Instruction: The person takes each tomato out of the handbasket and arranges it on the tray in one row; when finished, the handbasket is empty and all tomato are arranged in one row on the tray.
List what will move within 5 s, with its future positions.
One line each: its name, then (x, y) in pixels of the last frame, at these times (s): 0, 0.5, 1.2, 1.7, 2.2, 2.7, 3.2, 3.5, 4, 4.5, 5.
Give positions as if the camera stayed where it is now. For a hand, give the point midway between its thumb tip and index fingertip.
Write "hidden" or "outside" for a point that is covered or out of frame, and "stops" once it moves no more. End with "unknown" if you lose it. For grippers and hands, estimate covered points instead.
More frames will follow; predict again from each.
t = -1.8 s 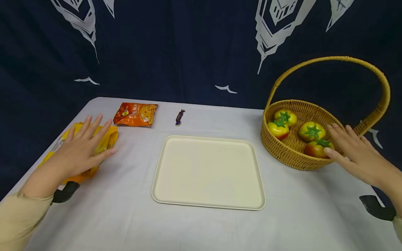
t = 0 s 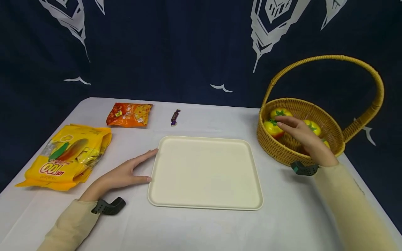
yellow-red tomato: (273, 129) (273, 129) (274, 130) (282, 114) (209, 126) (177, 137) (172, 140) stops
right hand: (281, 120) (279, 123) (281, 126) (288, 111) (215, 121) (180, 134) (172, 140) (172, 138) (172, 139) (206, 113) (294, 86)

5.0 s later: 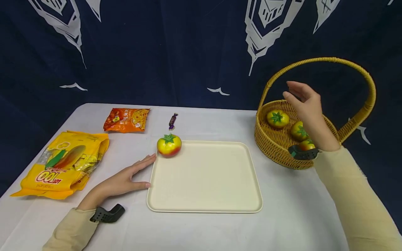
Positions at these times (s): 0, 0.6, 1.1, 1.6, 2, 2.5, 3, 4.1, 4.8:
yellow-red tomato: (278, 119) (278, 119) (273, 121) (271, 123) (277, 111) (260, 109) (205, 135) (194, 144) (193, 144)
right hand: (289, 88) (284, 104) (277, 113) (273, 116) (280, 105) (263, 102) (206, 130) (195, 138) (210, 131)

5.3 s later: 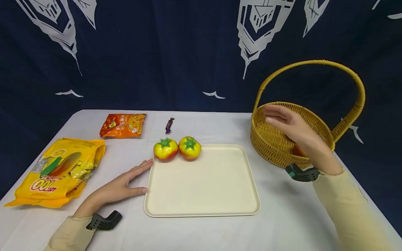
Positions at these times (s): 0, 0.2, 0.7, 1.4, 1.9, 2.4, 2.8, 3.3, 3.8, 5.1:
yellow-red tomato: (296, 132) (296, 132) (296, 132) (295, 132) (292, 132) (289, 132) (289, 131) (289, 121) (265, 119) (213, 147)
right hand: (269, 113) (293, 111) (312, 115) (303, 123) (299, 127) (295, 128) (295, 125) (296, 116) (273, 116) (218, 145)

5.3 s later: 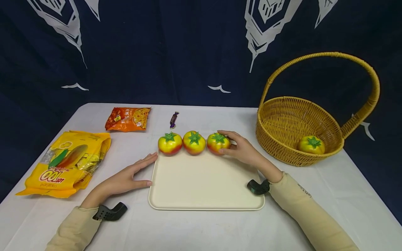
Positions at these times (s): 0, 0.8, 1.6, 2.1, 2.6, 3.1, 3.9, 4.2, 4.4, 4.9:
yellow-red tomato: (311, 145) (311, 145) (311, 145) (313, 145) (311, 147) (306, 146) (300, 143) (300, 138) (299, 129) (246, 141)
right hand: (223, 141) (247, 130) (325, 126) (320, 130) (308, 137) (302, 139) (298, 141) (300, 135) (300, 124) (248, 139)

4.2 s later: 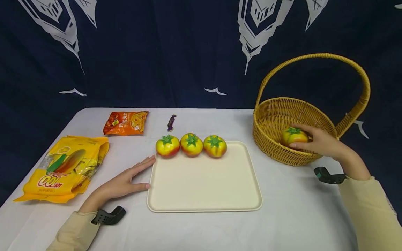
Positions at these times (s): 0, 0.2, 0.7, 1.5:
yellow-red tomato: (295, 137) (293, 128) (242, 142) (239, 148)
right hand: (296, 135) (294, 124) (244, 140) (240, 146)

